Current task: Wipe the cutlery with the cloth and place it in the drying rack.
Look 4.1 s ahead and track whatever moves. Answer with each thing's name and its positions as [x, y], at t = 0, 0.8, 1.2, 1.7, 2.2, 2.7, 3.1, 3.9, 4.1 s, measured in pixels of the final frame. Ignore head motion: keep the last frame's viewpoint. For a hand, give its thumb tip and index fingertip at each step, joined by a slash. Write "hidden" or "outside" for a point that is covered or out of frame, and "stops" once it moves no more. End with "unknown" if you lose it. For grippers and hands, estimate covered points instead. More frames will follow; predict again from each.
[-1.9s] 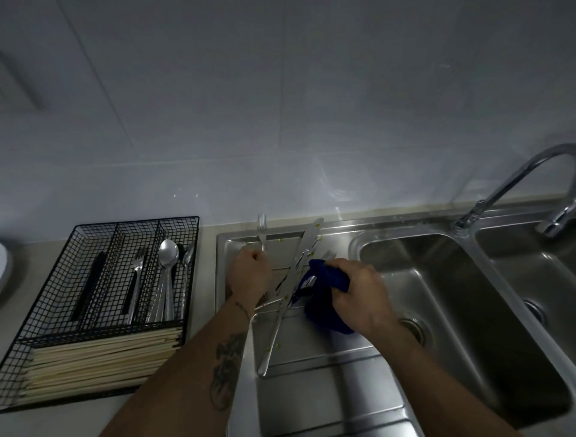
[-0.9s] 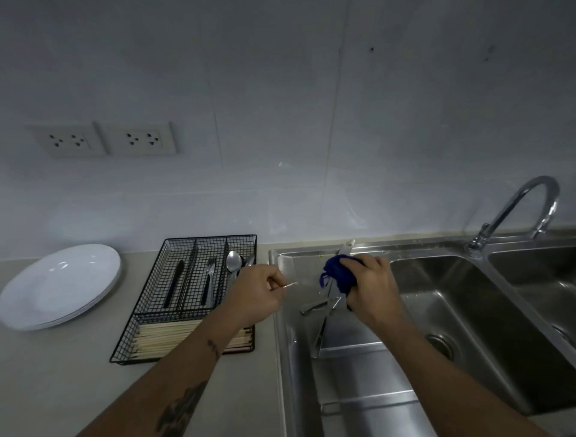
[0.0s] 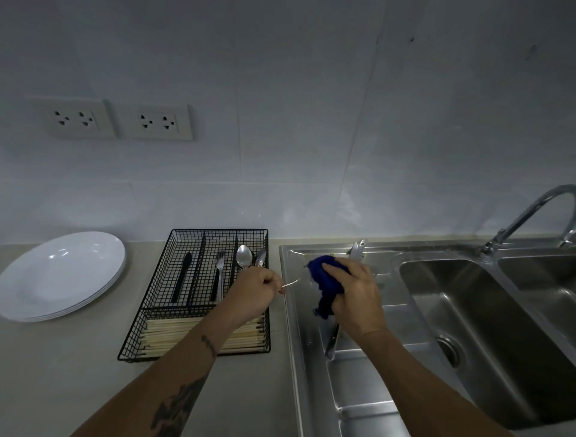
blue cloth: [326, 283] [323, 293] [315, 287] [318, 281] [329, 285] [297, 301] [303, 286] [254, 289] [265, 295]
silver fork: [285, 286] [276, 272] [280, 263] [295, 270] [304, 269] hidden hidden [234, 268] [213, 265]
left hand: [279, 280]/[288, 293] [282, 276]/[289, 280] [271, 251]/[277, 251] [285, 271]/[287, 267] [287, 265]/[295, 273] [274, 270]/[279, 282] [279, 264]/[284, 280] [215, 261]/[220, 262] [186, 242]/[194, 242]
right hand: [337, 299]/[327, 267] [346, 296]/[330, 260] [336, 289]/[321, 254] [337, 297]/[326, 262] [349, 276]/[334, 254] [314, 316]/[294, 273] [316, 306]/[303, 271] [265, 294]/[249, 262] [282, 291]/[259, 264]

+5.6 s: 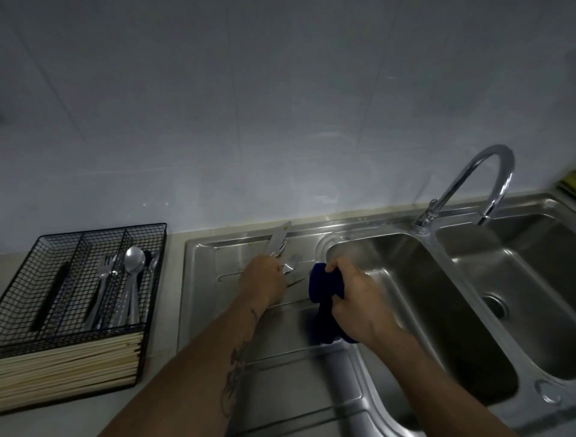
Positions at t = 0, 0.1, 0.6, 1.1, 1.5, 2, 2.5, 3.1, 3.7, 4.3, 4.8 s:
blue cloth: [326, 300] [326, 298] [329, 310] [328, 314] [317, 266] [307, 277] [211, 296] [176, 315] [226, 301] [228, 336] [210, 303]
silver fork: [281, 271] [282, 271] [288, 272] [287, 245] [295, 256] [241, 290] [167, 306] [159, 294] [150, 281] [169, 283] [179, 287]
left hand: [276, 273]/[280, 278] [279, 274]/[279, 276] [291, 273]/[277, 274] [282, 249]/[286, 259] [292, 257]/[296, 265] [226, 289]/[240, 291] [152, 305]/[161, 314] [155, 305]/[166, 311] [157, 283]/[166, 281] [158, 269]/[174, 269] [159, 288]/[166, 279]
right hand: [339, 299]/[327, 271] [340, 297]/[334, 269] [342, 306]/[332, 285] [344, 307]/[339, 285] [332, 279]/[317, 253] [322, 289]/[308, 260] [226, 327]/[204, 296] [188, 331]/[174, 307] [241, 305]/[227, 268] [242, 309]/[222, 293] [224, 319]/[211, 278]

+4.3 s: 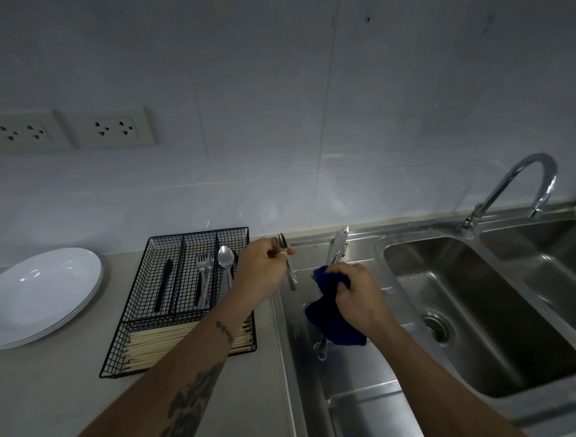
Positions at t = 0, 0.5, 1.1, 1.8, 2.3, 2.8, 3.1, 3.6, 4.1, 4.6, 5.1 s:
blue cloth: [331, 308] [316, 281] [310, 268] [307, 271] [285, 276] [265, 300] [288, 296] [341, 298] [373, 303] [372, 297] [371, 298]
silver fork: [288, 262] [295, 266] [285, 270] [280, 280] [242, 280] [194, 262] [195, 275] [206, 278] stops
left hand: [281, 251]/[294, 250] [283, 265]/[286, 259] [275, 274]/[280, 269] [260, 271]/[266, 289] [224, 273]/[232, 283] [179, 246]/[185, 247] [195, 250]/[197, 263] [269, 258]/[278, 257] [327, 276]/[327, 282] [336, 270]/[327, 265] [317, 270]/[315, 261]
right hand: [340, 286]/[323, 274] [327, 294]/[317, 260] [320, 289]/[305, 260] [320, 300]/[301, 268] [296, 288]/[284, 266] [269, 277]/[256, 265] [296, 274]/[282, 264] [351, 277]/[338, 264] [378, 280]/[363, 268] [377, 275]/[363, 263] [375, 277]/[362, 265]

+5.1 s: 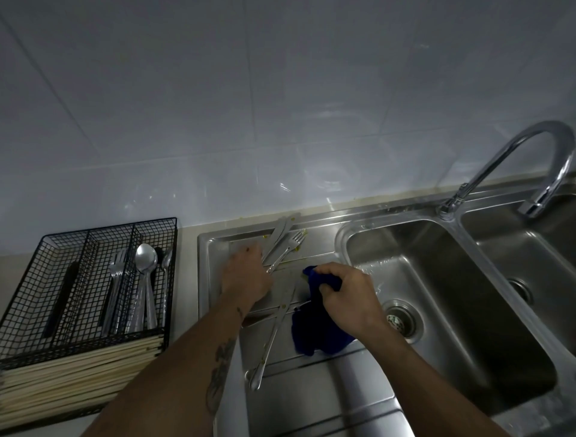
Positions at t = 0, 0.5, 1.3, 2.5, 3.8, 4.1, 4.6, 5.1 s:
blue cloth: [318, 315] [315, 308] [281, 283] [208, 309] [208, 321] [222, 327] [228, 328] [201, 312]
silver fork: [280, 258] [279, 258] [242, 296] [156, 316] [157, 324] [159, 338] [156, 314] [153, 305]
left hand: [262, 270]/[260, 258] [274, 271]/[270, 263] [217, 286]/[230, 298] [142, 304]/[154, 325] [148, 311]/[156, 339] [162, 322]/[174, 333] [168, 306]/[177, 305] [167, 304]/[166, 298]
right hand: [325, 287]/[310, 271] [322, 285]/[311, 262] [298, 303]/[277, 272] [233, 317]/[210, 291] [227, 310]/[203, 287] [238, 303]/[219, 288] [243, 293]/[222, 279] [212, 325]/[199, 298]

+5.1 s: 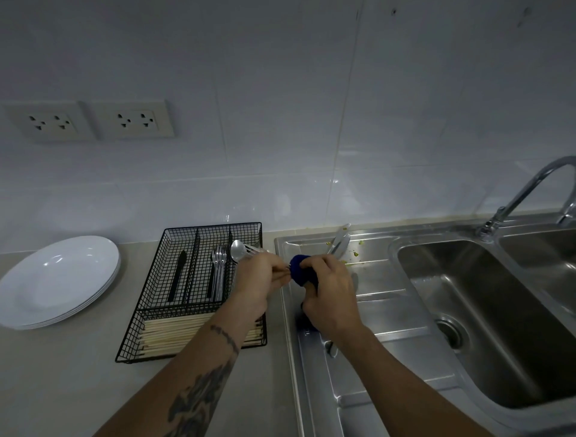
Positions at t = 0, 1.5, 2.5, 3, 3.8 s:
blue cloth: [303, 279] [311, 257] [301, 293] [293, 304] [292, 304]
silver fork: [280, 265] [286, 265] [277, 274] [265, 270] [210, 273]
left hand: [284, 269]/[284, 263] [276, 262]/[284, 263] [260, 268]/[269, 266] [246, 259]/[255, 260] [182, 247]/[188, 250]
right hand: [311, 290]/[304, 268] [324, 283]/[308, 259] [312, 287]/[300, 270] [308, 307]/[294, 278] [304, 296]/[288, 275]

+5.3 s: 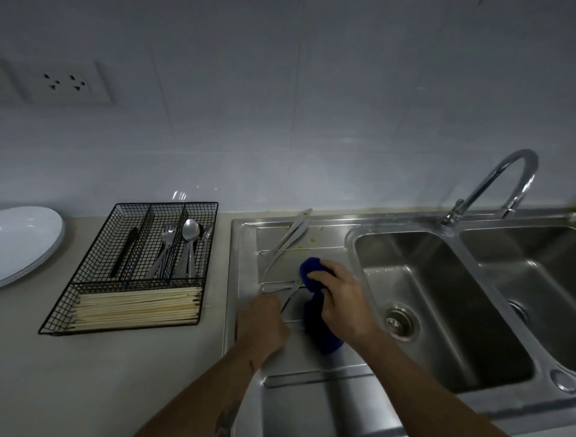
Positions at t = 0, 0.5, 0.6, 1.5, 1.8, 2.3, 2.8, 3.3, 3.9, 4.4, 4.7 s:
blue cloth: [317, 305] [295, 290] [292, 290] [252, 290] [279, 285] [285, 279] [288, 286] [273, 296] [291, 294] [300, 292] [271, 276]
silver table knife: [288, 300] [288, 300] [284, 294] [227, 272] [226, 283] [241, 273] [242, 273] [253, 282] [261, 282] [245, 260] [240, 241]
left hand: [275, 323]/[278, 317] [275, 314]/[274, 297] [268, 312]/[272, 290] [223, 272]/[231, 271] [219, 274]/[223, 280] [228, 267]/[240, 271] [223, 269]/[231, 277] [259, 270]/[262, 284] [255, 280]/[264, 288] [256, 248]/[258, 245] [257, 247]/[254, 243]
right hand: [326, 294]/[311, 275] [306, 304]/[291, 285] [305, 313]/[289, 290] [276, 260]/[268, 242] [284, 294]/[273, 262] [299, 288]/[286, 259] [302, 283]/[293, 255] [288, 284]/[275, 260] [300, 277]/[291, 261] [316, 264]/[304, 240] [278, 277]/[270, 244]

